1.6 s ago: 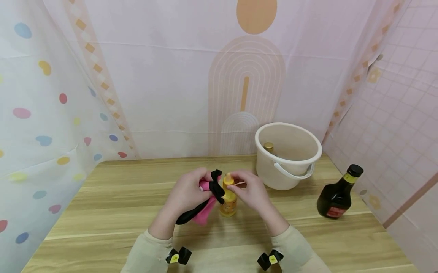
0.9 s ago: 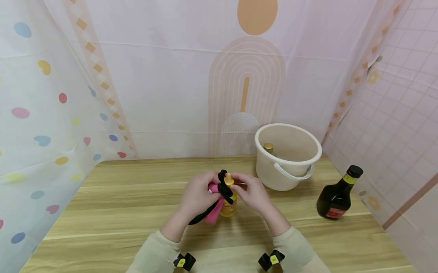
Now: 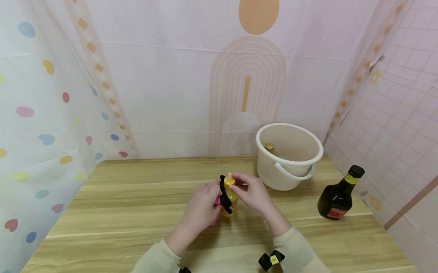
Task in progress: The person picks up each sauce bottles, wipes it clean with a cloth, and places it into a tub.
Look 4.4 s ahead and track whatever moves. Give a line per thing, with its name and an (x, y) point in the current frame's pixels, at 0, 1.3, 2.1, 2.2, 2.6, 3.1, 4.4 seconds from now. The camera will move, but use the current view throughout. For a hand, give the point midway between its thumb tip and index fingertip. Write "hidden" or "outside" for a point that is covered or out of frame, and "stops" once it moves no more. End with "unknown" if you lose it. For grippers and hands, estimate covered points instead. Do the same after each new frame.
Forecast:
pink cloth with black trim: (220, 200) (216, 206) (215, 193) (217, 192) (220, 197) (218, 201) (215, 214)
left hand: (209, 199) (207, 206) (205, 191) (207, 190) (212, 195) (208, 200) (205, 211)

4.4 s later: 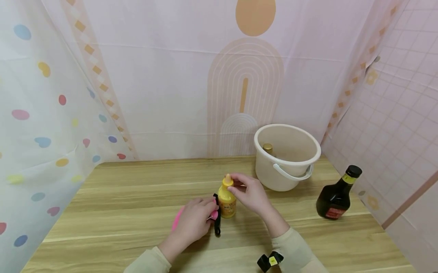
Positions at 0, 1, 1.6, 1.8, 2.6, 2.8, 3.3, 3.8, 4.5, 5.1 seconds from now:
pink cloth with black trim: (214, 215) (209, 215) (206, 202) (207, 198) (209, 195) (210, 194) (215, 197) (215, 199) (212, 212) (211, 217)
left hand: (203, 212) (198, 213) (200, 198) (201, 195) (204, 190) (206, 189) (209, 192) (208, 196) (203, 203) (204, 208)

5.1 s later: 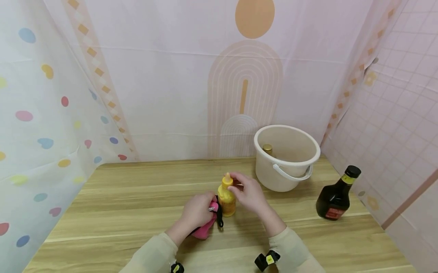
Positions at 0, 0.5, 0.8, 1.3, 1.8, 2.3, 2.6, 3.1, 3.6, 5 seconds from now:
pink cloth with black trim: (211, 217) (207, 206) (211, 196) (215, 200) (213, 205) (213, 212) (212, 215) (211, 216) (205, 211) (210, 193)
left hand: (204, 209) (203, 198) (207, 190) (208, 195) (206, 196) (202, 205) (202, 207) (203, 210) (199, 204) (205, 187)

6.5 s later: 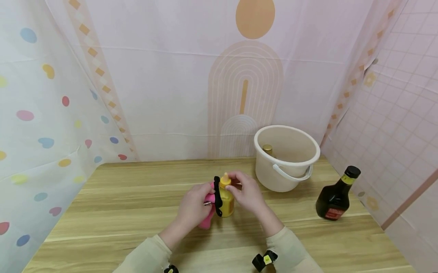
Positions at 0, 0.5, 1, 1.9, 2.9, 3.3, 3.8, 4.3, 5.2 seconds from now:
pink cloth with black trim: (211, 202) (209, 211) (209, 215) (211, 195) (213, 201) (210, 210) (209, 215) (209, 217) (197, 219)
left hand: (201, 199) (200, 208) (200, 210) (205, 190) (202, 197) (201, 202) (201, 207) (201, 209) (193, 208)

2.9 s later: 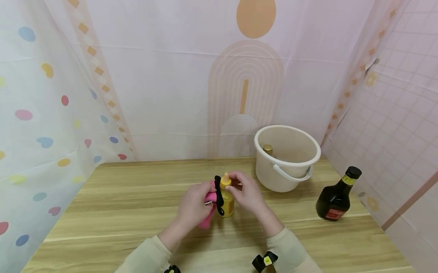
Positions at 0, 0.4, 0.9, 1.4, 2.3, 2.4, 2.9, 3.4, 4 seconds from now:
yellow squeeze bottle: (227, 199) (225, 199) (226, 199) (225, 198) (225, 198) (225, 198) (225, 198) (227, 198) (242, 186)
pink cloth with black trim: (213, 201) (210, 210) (209, 215) (209, 217) (197, 219) (195, 219) (193, 220) (191, 223) (194, 221)
left hand: (202, 198) (201, 203) (201, 207) (201, 209) (193, 209) (192, 209) stops
right hand: (216, 182) (216, 182) (216, 182) (216, 182) (214, 180) (214, 180) (214, 183) (218, 184) (237, 172)

